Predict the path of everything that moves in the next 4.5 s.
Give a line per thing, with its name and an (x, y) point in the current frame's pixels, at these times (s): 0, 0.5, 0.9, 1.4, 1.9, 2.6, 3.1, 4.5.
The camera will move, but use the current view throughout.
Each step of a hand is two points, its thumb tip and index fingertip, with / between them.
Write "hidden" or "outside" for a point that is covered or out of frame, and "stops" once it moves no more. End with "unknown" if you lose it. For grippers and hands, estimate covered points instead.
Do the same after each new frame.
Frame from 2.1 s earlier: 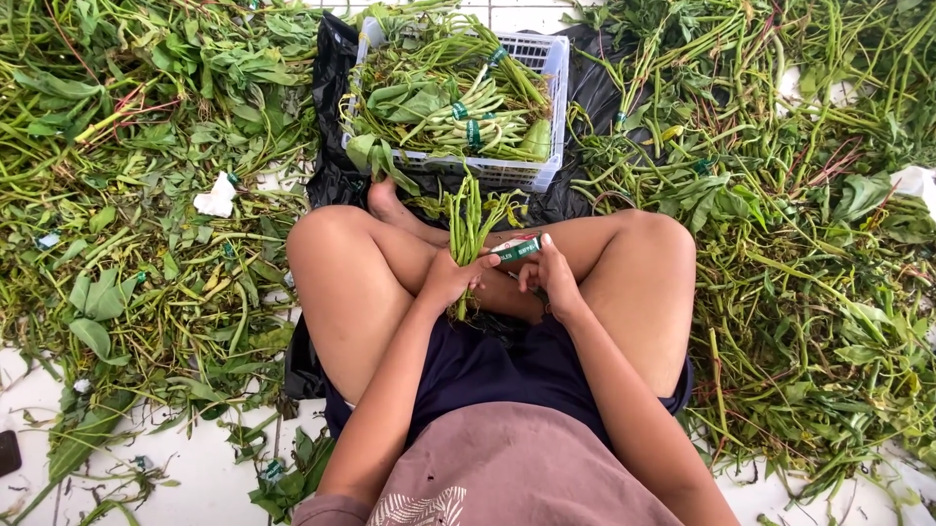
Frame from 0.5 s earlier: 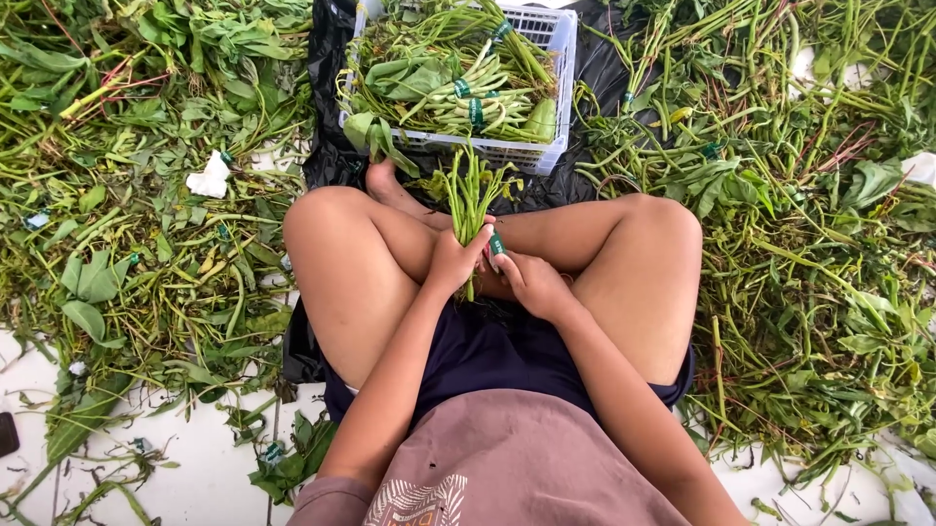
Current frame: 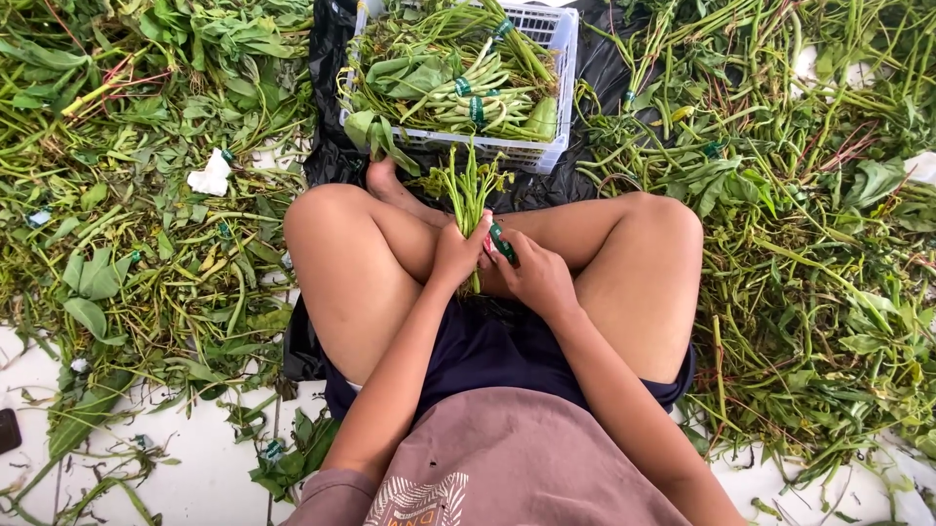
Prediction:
left hand: (493, 218)/(489, 229) (495, 215)/(488, 222) (503, 214)/(494, 218) (509, 220)/(499, 215) (509, 222)/(499, 214) (504, 213)/(495, 213) (503, 217)/(492, 226) (505, 235)/(501, 232)
right hand: (497, 258)/(503, 238) (499, 241)/(506, 232) (498, 241)/(512, 241) (497, 240)/(502, 230) (500, 239)/(506, 237) (508, 239)/(502, 233) (505, 229)/(506, 230) (525, 226)/(521, 224)

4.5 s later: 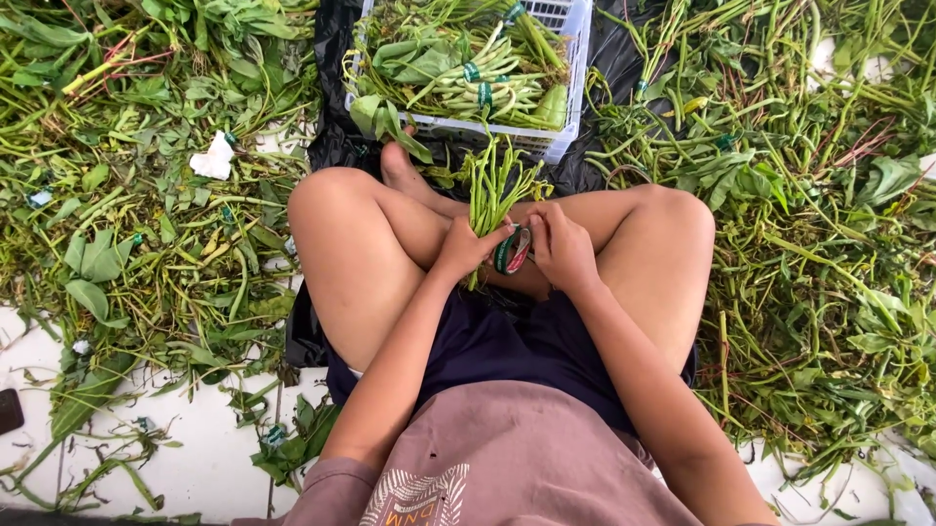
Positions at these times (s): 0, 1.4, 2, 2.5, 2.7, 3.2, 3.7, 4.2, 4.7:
bunch of green stems: (486, 213) (468, 210) (474, 208) (485, 205) (494, 214) (504, 224) (506, 220) (505, 222) (508, 213)
green tape roll: (512, 248) (515, 233) (521, 236) (537, 240) (527, 247) (530, 256) stops
left hand: (513, 228)/(508, 225) (498, 211)/(494, 217) (504, 206)/(496, 238) (503, 202)/(499, 236) (488, 189)/(502, 209) (490, 216)/(497, 221) (494, 220)/(498, 220) (492, 214)/(494, 223) (500, 224)/(507, 238)
right hand: (535, 219)/(531, 217) (518, 225)/(511, 218) (512, 220)/(518, 223) (536, 217)/(536, 221) (510, 232)/(517, 234) (507, 242)/(514, 243) (508, 239)/(515, 238) (510, 237)/(515, 237) (511, 235)/(513, 230)

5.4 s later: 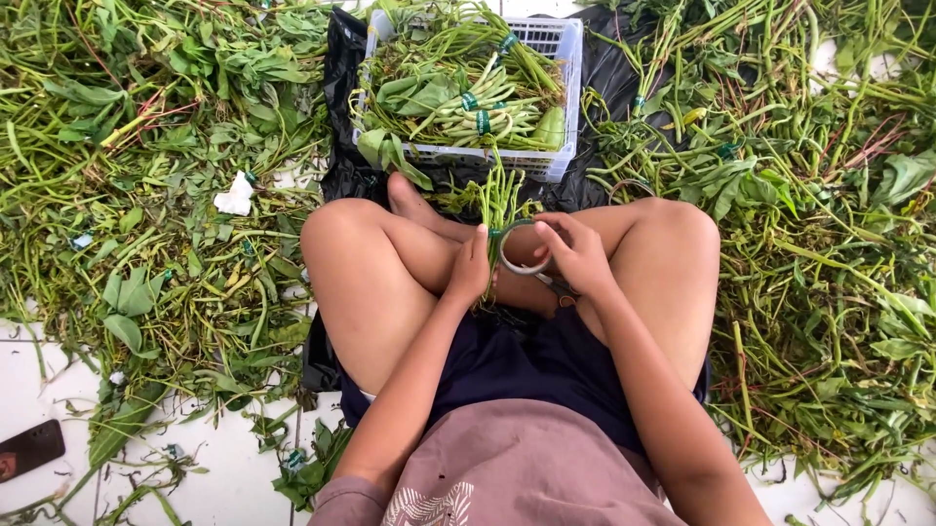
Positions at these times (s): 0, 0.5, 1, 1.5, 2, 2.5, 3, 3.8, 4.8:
bunch of green stems: (496, 228) (495, 226) (461, 229) (481, 238) (505, 241) (515, 241) (513, 234) (520, 241) (532, 230)
green tape roll: (525, 247) (537, 240) (506, 241) (505, 252) (478, 241) (479, 246) (481, 247) (487, 250) (491, 253)
left hand: (479, 227)/(496, 261) (481, 219)/(499, 255) (439, 199)/(459, 254) (463, 221)/(492, 258) (506, 230)/(504, 220) (508, 242)/(506, 232) (523, 232)/(505, 228) (549, 242)/(512, 232) (507, 250)/(495, 260)
right hand: (542, 230)/(533, 220) (528, 238)/(532, 216) (507, 254)/(504, 236) (508, 251)/(500, 246) (513, 251)/(512, 252) (505, 256)/(522, 255) (511, 261)/(523, 255) (521, 256)/(517, 260) (534, 239)/(532, 236)

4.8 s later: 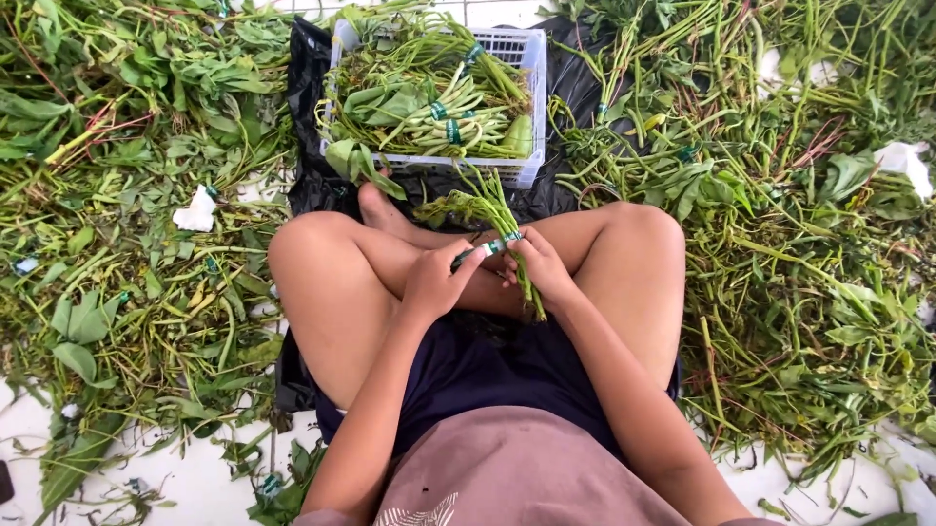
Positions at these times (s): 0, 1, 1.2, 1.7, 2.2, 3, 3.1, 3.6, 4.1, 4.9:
bunch of green stems: (507, 234) (487, 254) (495, 258) (490, 255) (476, 258) (464, 255) (465, 255) (466, 252) (473, 246) (477, 248)
green tape roll: (468, 259) (488, 252) (519, 239) (507, 237) (501, 244) (490, 232) (493, 228) (499, 230) (507, 227) (512, 233)
left hand: (484, 255)/(472, 266) (510, 243)/(506, 249) (526, 228)/(520, 253) (495, 256)/(479, 240) (482, 250)/(474, 236) (463, 244)/(465, 235) (464, 244)/(468, 238) (469, 241)/(471, 240) (470, 237)/(475, 237) (476, 243)/(482, 242)
right hand: (510, 243)/(508, 240) (500, 266)/(504, 262) (507, 259)/(497, 260) (499, 243)/(501, 274) (515, 239)/(508, 224) (538, 281)/(547, 287) (542, 290)/(542, 284) (552, 294)/(547, 286) (530, 324)/(524, 306) (500, 297)/(502, 297)

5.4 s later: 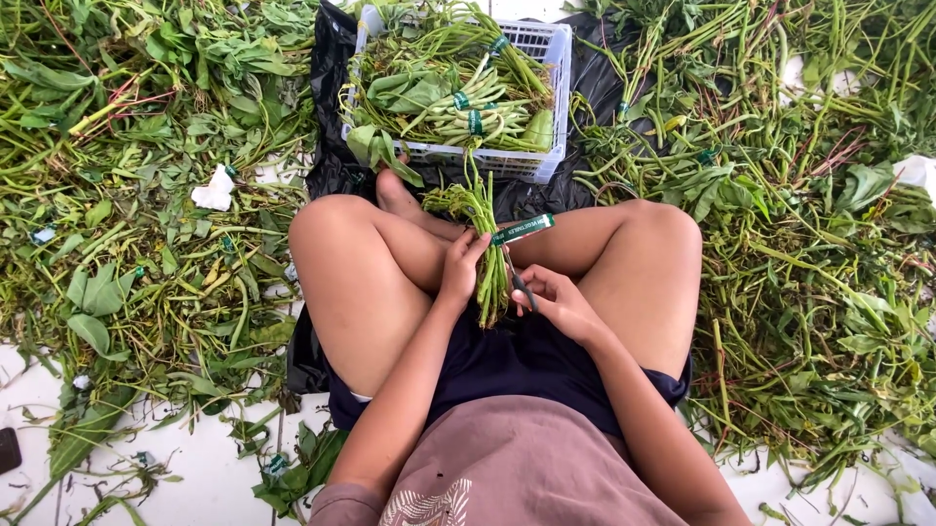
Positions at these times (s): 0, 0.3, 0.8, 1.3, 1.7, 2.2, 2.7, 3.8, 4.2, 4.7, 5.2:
bunch of green stems: (490, 243) (490, 242) (495, 243) (492, 246) (480, 243) (482, 231) (481, 236) (458, 98) stops
green tape roll: (525, 228) (527, 229) (535, 231) (526, 230) (504, 215) (485, 208) stops
orange-handled scissors: (519, 281) (517, 277) (515, 279) (511, 281) (528, 270) (535, 264) (540, 252) (519, 273) stops
taped bunch of long leafy stalks: (630, 85) (630, 85) (630, 85) (630, 85) (630, 85) (630, 85) (630, 85) (630, 85) (630, 85) (639, 76) (607, 109)
left hand: (490, 236)/(497, 231) (490, 236)/(497, 231) (499, 239)/(504, 225) (490, 244)/(498, 229) (483, 244)/(489, 234) (501, 242)/(502, 231) (513, 236)/(490, 220) (537, 173)/(531, 180) (566, 176)/(561, 178) (629, 124)/(630, 127) (605, 135)/(581, 132)
right hand: (511, 295)/(512, 293) (512, 293)/(512, 289) (508, 293)/(514, 286) (507, 300)/(516, 287) (521, 283)/(532, 271) (534, 279)/(537, 281) (556, 289)/(540, 258) (593, 200)/(596, 197) (633, 138)/(634, 137) (644, 152)/(645, 156) (678, 144)/(682, 145)

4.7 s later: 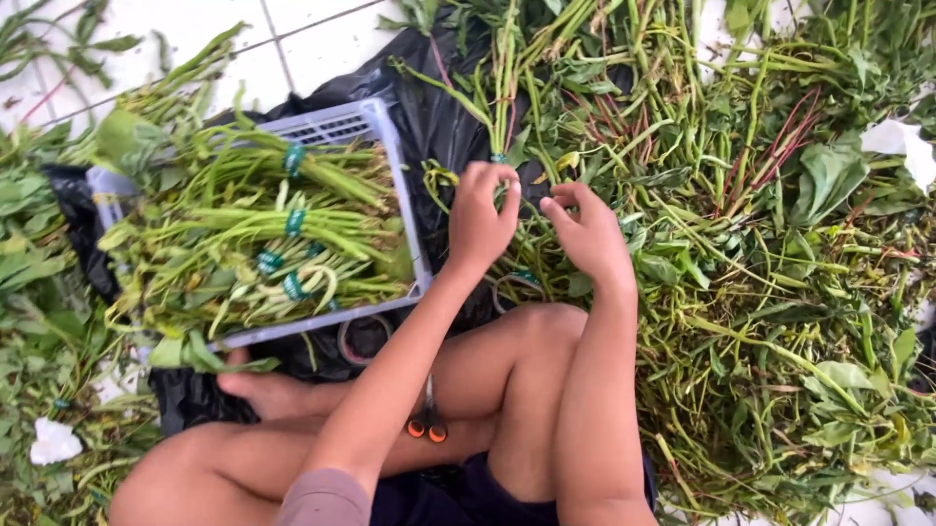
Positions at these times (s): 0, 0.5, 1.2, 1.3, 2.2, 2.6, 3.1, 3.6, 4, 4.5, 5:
taped bunch of long leafy stalks: (500, 124) (490, 120) (519, 101) (522, 100) (581, 106) (497, 57) (418, 150) (256, 301) (314, 322) (327, 368) (184, 461)
red-stemmed leafy sprig: hidden hidden hidden hidden hidden (566, 119) (496, 234) (449, 241) (427, 274) (378, 335) (370, 377)
left hand: (512, 182)/(515, 183) (500, 152)/(472, 143) (535, 139)/(527, 122) (545, 143)/(529, 120) (554, 145)/(553, 121) (514, 99)/(509, 58) (460, 193)/(435, 194) (275, 313)/(294, 282) (339, 360)/(355, 336) (364, 392)/(356, 359) (308, 454)/(274, 421)
right hand: (547, 203)/(554, 193) (595, 169)/(603, 161) (597, 179)/(608, 169) (605, 184)/(604, 178) (595, 173)/(600, 188) (632, 149)/(629, 147) (505, 245)/(504, 264) (454, 291)/(431, 267) (408, 339)/(394, 312) (390, 383)/(372, 361) (367, 405)/(367, 396)

